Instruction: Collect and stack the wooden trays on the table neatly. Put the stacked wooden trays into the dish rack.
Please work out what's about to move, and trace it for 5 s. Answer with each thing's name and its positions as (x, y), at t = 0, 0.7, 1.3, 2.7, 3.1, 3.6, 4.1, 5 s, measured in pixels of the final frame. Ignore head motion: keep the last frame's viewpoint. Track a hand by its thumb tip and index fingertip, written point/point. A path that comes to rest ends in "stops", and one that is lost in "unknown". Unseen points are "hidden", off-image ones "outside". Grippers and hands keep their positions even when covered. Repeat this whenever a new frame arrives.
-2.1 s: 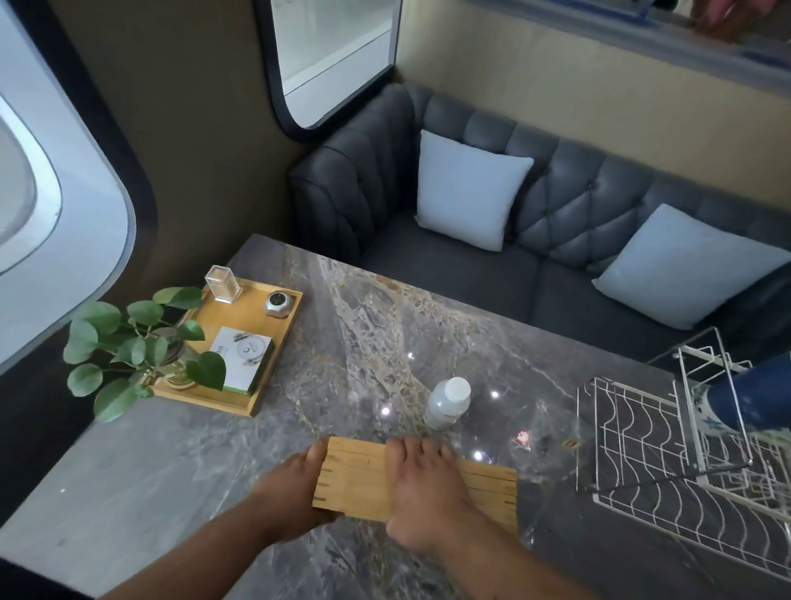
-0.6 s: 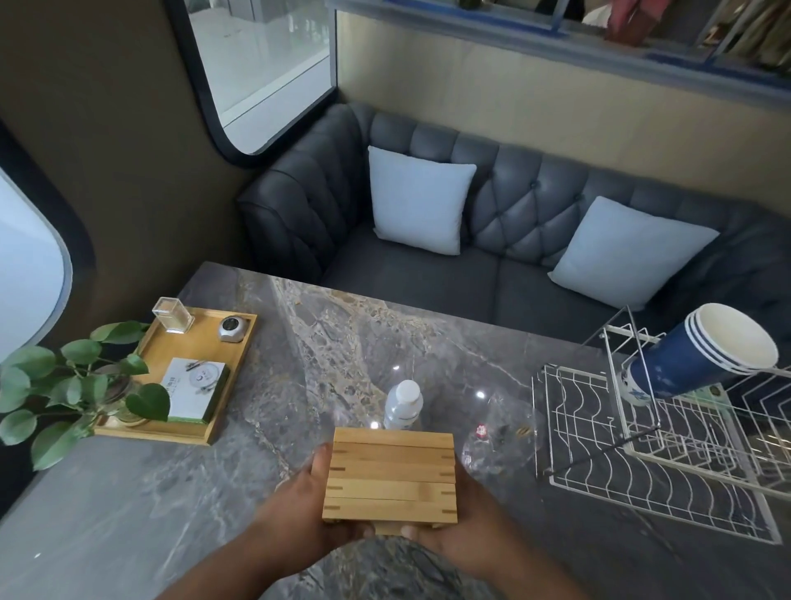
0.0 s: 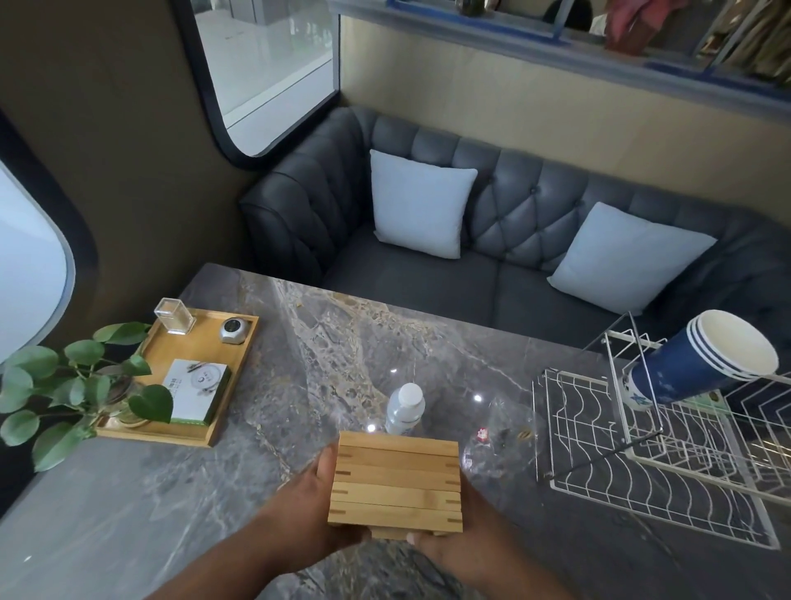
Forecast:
stack of wooden trays: (397, 486) (370, 451) (379, 435) outside outside (672, 564) (658, 498) (626, 442)
left hand: (367, 536)/(362, 451) (345, 467)/(353, 407) (344, 442)/(350, 394) outside outside outside (709, 560)/(675, 546) (666, 474)/(628, 474)
right hand: (410, 538)/(418, 455) (386, 473)/(409, 400) (394, 395)/(389, 382) outside outside outside (745, 576)/(687, 552) (685, 492)/(667, 484)

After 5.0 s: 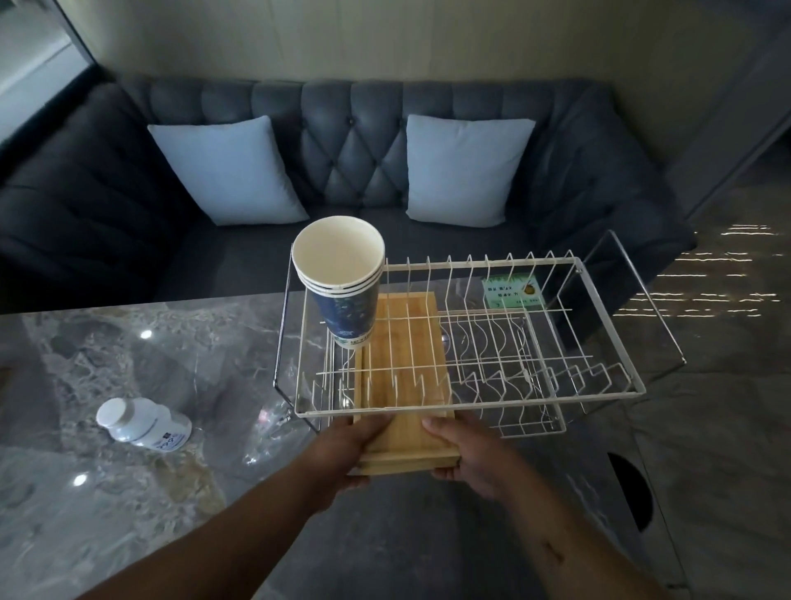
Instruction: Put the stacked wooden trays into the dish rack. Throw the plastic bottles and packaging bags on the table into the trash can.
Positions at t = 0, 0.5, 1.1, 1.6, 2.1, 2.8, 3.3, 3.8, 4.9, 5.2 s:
stack of wooden trays: (402, 377) (405, 388) (409, 390) (403, 396) stops
small white plastic bottle: (146, 423) (146, 423) (146, 423) (146, 423) (146, 423) (146, 423) (150, 424) (158, 438) (171, 528) (220, 529)
clear plastic packaging bag: (274, 423) (274, 423) (274, 423) (274, 423) (274, 423) (274, 423) (268, 410) (208, 480) (255, 519) (303, 515)
left hand: (390, 411)/(382, 418) (393, 425)/(380, 437) (373, 484)/(364, 493) outside/(276, 550) (148, 575)/(151, 532) (99, 484)/(90, 429) (128, 456)/(117, 403) (127, 466)/(120, 421) (125, 571)/(147, 494) (192, 583)/(203, 503)
right hand: (420, 422)/(423, 413) (425, 428)/(437, 418) (437, 504)/(439, 495) outside/(439, 565) (289, 581)/(318, 559) (202, 498)/(234, 438) (190, 460)/(235, 414) (150, 536)/(167, 521) (229, 525)/(245, 509) (305, 545)/(313, 505)

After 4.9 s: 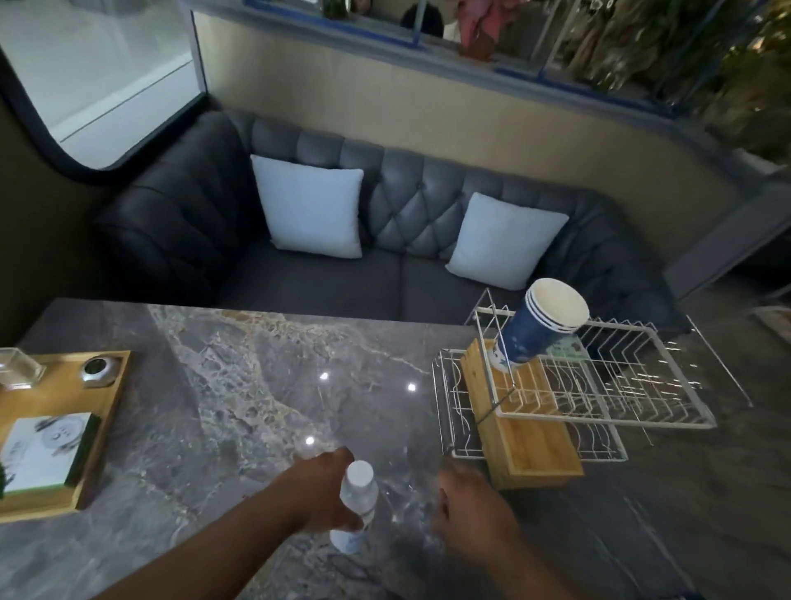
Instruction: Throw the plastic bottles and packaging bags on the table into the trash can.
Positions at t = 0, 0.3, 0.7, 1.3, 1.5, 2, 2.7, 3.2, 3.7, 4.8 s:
small white plastic bottle: (355, 505) (397, 507) (479, 513) (510, 529) (512, 532) (532, 546) (619, 534) (686, 515) (689, 500) (712, 520)
clear plastic packaging bag: (414, 505) (446, 506) (531, 519) (562, 527) (570, 540) (584, 531) (654, 525) (708, 509) (709, 498) (736, 552)
left hand: (361, 526)/(354, 470) (417, 539)/(405, 480) (510, 556)/(494, 498) (546, 563)/(519, 508) (548, 569)/(518, 514) (554, 584)/(540, 524) (670, 562)/(640, 510) (737, 542)/(717, 491) (732, 527)/(710, 476) (756, 540)/(730, 500)
right hand: (439, 495)/(438, 487) (491, 518)/(484, 490) (597, 522)/(589, 512) (625, 537)/(646, 543) (626, 540)/(636, 541) (647, 540)/(655, 543) (742, 537)/(742, 532) outside (781, 530)/outside outside

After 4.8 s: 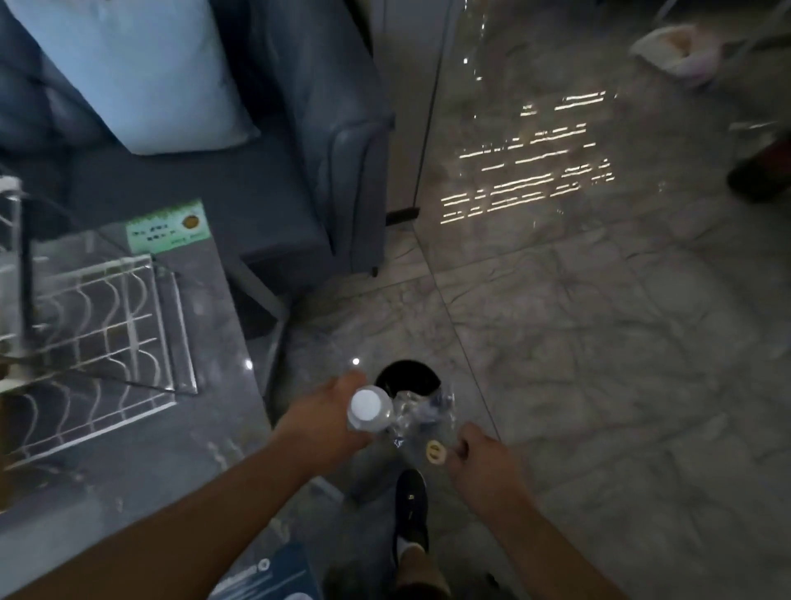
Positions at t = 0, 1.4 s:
small white plastic bottle: (370, 409) (406, 387)
clear plastic packaging bag: (424, 426) (431, 394)
left hand: (378, 437)/(365, 386) (415, 399)/(398, 377)
right hand: (446, 453)/(465, 460) (429, 410)/(435, 417)

